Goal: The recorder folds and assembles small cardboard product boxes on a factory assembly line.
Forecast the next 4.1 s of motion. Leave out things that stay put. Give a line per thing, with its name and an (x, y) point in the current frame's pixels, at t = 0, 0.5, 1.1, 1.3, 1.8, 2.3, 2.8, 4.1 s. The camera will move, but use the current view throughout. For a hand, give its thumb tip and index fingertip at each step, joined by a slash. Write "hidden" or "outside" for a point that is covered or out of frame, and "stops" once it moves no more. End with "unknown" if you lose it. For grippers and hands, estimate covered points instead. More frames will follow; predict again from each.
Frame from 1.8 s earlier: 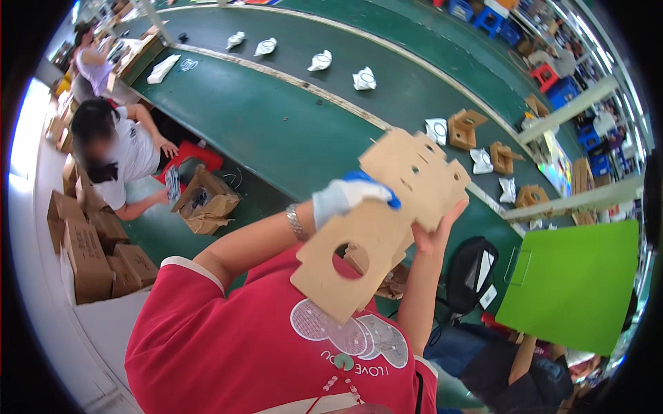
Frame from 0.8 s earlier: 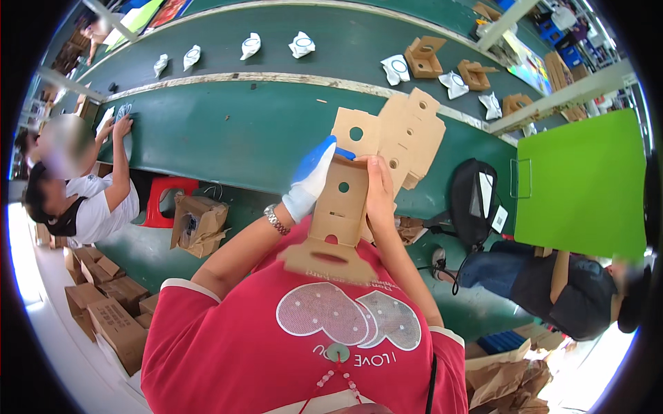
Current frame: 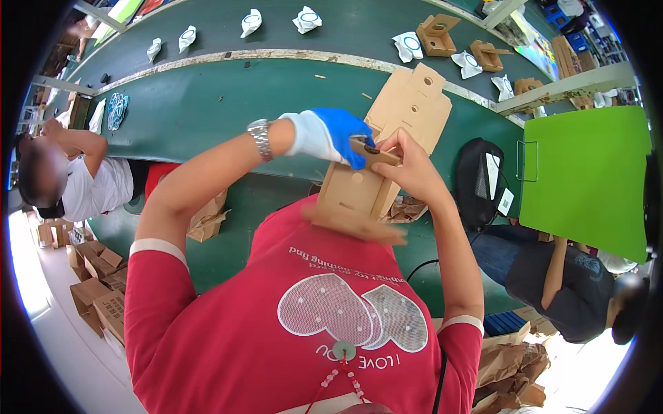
brown die-cut cardboard box: (357, 191) (358, 189) (370, 120) (374, 124) (326, 179) (348, 167) (349, 222) (387, 159)
left hand: (365, 163)/(367, 148) (372, 124)/(384, 97) (366, 140)/(370, 112) (369, 140)/(376, 122) (315, 154)/(321, 140) (333, 152)/(322, 130) (322, 163)/(338, 170) (395, 184)/(386, 137)
right hand: (375, 166)/(383, 150) (406, 145)/(415, 153) (390, 186)/(421, 130) (378, 181)/(415, 141) (365, 159)/(356, 141) (372, 151)/(370, 151) (376, 178)/(364, 181) (395, 166)/(406, 166)

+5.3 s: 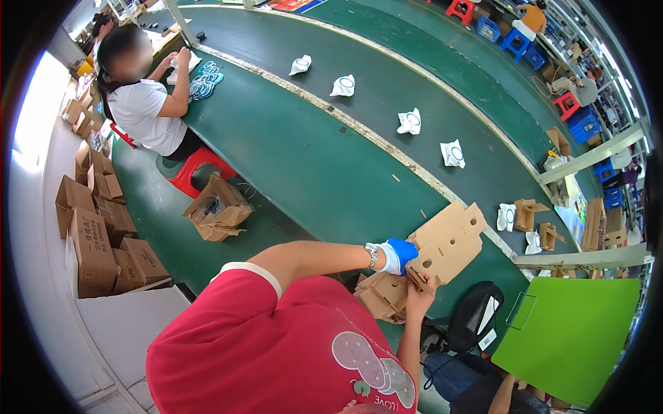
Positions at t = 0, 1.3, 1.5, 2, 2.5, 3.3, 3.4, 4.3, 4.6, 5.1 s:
brown die-cut cardboard box: (399, 285) (519, 215) stops
brown die-cut cardboard box: (443, 248) (441, 254) (449, 252) (462, 262) (401, 269) (373, 296) (374, 299) (385, 230) (360, 186) (369, 229)
left hand: (403, 273)/(408, 261) (385, 279)/(387, 267) (395, 290)/(397, 273) (419, 215)/(432, 230) (396, 263)/(405, 238) (384, 241)/(385, 220) (381, 243)/(386, 227) (345, 212)/(362, 187) (357, 239)/(363, 199) (355, 209)/(380, 215)
right hand: (410, 285)/(419, 276) (391, 300)/(403, 298) (400, 298)/(416, 299) (448, 285)/(434, 295) (434, 257)/(432, 241) (430, 262)/(412, 256) (425, 262)/(406, 258) (418, 245)/(417, 237) (371, 231)/(375, 218) (401, 272)/(412, 242)

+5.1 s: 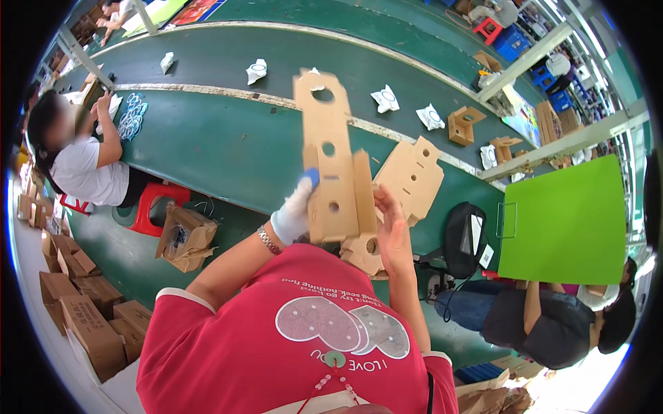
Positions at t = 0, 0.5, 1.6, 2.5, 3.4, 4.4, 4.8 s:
brown die-cut cardboard box: (336, 186) (324, 208) (346, 220) (346, 238) (355, 251) (395, 212) (392, 221)
left hand: (316, 175)/(341, 174) (306, 216)/(296, 180) (333, 229)/(341, 202) (340, 216)/(332, 180) (355, 229)/(355, 222) (394, 236)/(400, 196) (386, 239)/(392, 195)
right hand: (381, 217)/(380, 188) (349, 218)/(351, 181) (362, 208)/(370, 191) (362, 221)/(373, 207) (358, 239)/(360, 240) (397, 221)/(403, 222) (392, 221)/(400, 218)

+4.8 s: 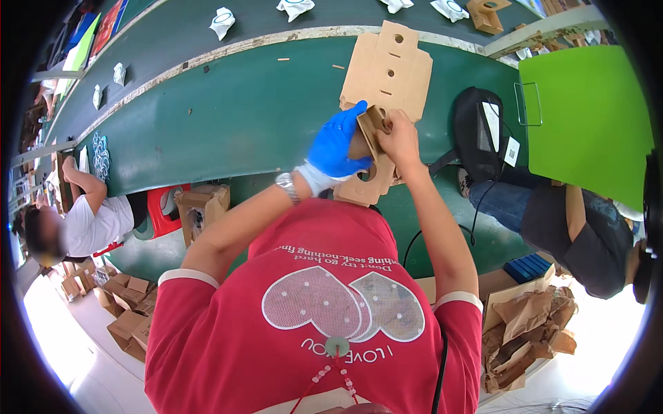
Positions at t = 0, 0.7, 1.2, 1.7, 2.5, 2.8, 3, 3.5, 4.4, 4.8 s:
brown die-cut cardboard box: (371, 140) (355, 163) (356, 126) outside (395, 0) (414, 12) stops
brown die-cut cardboard box: (386, 85) (386, 85) (386, 85) (386, 85) (381, 96) (395, 120) (359, 152) (357, 161) (370, 213) (360, 217)
left hand: (372, 162)/(361, 107) (350, 142)/(349, 125) (337, 141)/(335, 130) outside (364, 160)/(359, 159) (327, 104)/(356, 116) (285, 85)/(306, 81) (332, 144)/(316, 96) (347, 153)/(346, 133) (358, 172)/(353, 158)
right hand: (380, 132)/(388, 126) (370, 143)/(379, 132) (374, 125)/(386, 109) (398, 155)/(408, 152) (376, 169)/(384, 173) (412, 157)/(413, 187) (387, 184)/(364, 205) (380, 133)/(386, 84) (406, 140)/(382, 136) (363, 173)/(365, 154)

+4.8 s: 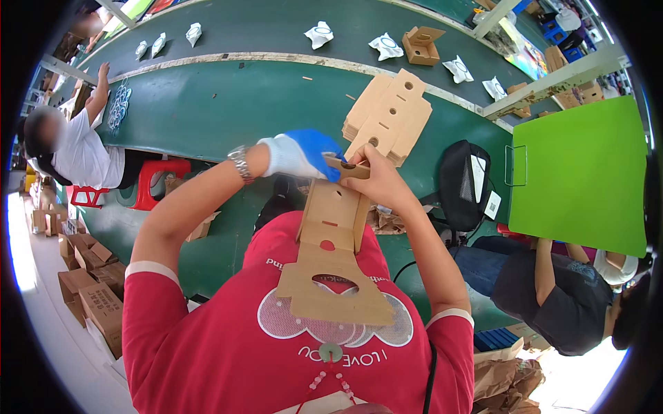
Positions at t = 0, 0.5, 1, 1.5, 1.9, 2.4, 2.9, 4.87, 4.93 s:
brown die-cut cardboard box: (334, 215) (369, 116) (361, 144) (364, 183) (353, 193) (349, 205) (347, 223) (349, 179) (349, 183)
left hand: (343, 174)/(341, 166) (332, 149)/(343, 108) (352, 152)/(358, 135) (325, 175)/(337, 166) (339, 184)/(345, 165) (310, 167)/(322, 167) (344, 191)/(334, 175) (347, 171)/(347, 155) (347, 172)/(347, 156)
right hand: (347, 179)/(353, 165) (399, 146)/(397, 149) (363, 197)/(405, 153) (387, 182)/(374, 163) (370, 182)/(376, 178) (388, 181)/(365, 189) (349, 200)/(362, 196) (367, 174)/(367, 165) (364, 176)/(368, 161)

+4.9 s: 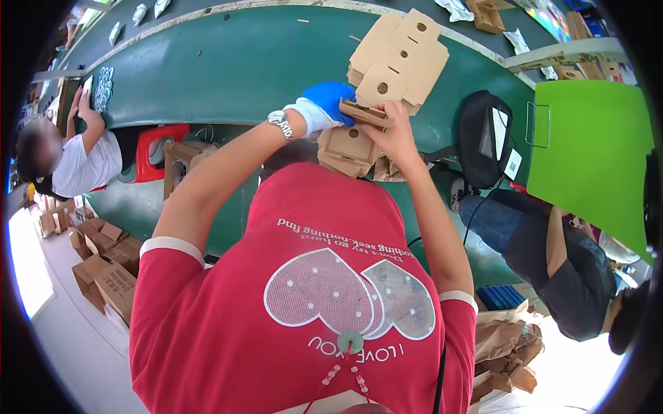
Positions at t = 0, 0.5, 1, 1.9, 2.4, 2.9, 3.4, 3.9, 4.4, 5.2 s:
brown die-cut cardboard box: (354, 135) (355, 133) (326, 11) outside outside stops
brown die-cut cardboard box: (395, 68) (395, 68) (395, 68) (396, 72) (393, 70) (337, 102) (313, 138) (340, 159) (346, 161) (347, 162)
left hand: (352, 122)/(352, 104) (347, 124)/(350, 108) (303, 23)/(303, 21) (362, 139)/(336, 111) (330, 59)/(351, 70) (318, 87)/(318, 71) (279, 80)/(305, 69) (316, 95)/(313, 74) (329, 104)/(328, 91) (352, 97)/(346, 81)
right hand: (371, 126)/(375, 109) (370, 122)/(374, 109) (387, 72)/(403, 69) (371, 148)/(399, 140) (404, 102)/(401, 120) (378, 66)/(376, 53) (343, 92)/(336, 82) (381, 91)/(363, 94) (399, 96)/(369, 93) (365, 107)/(373, 105)

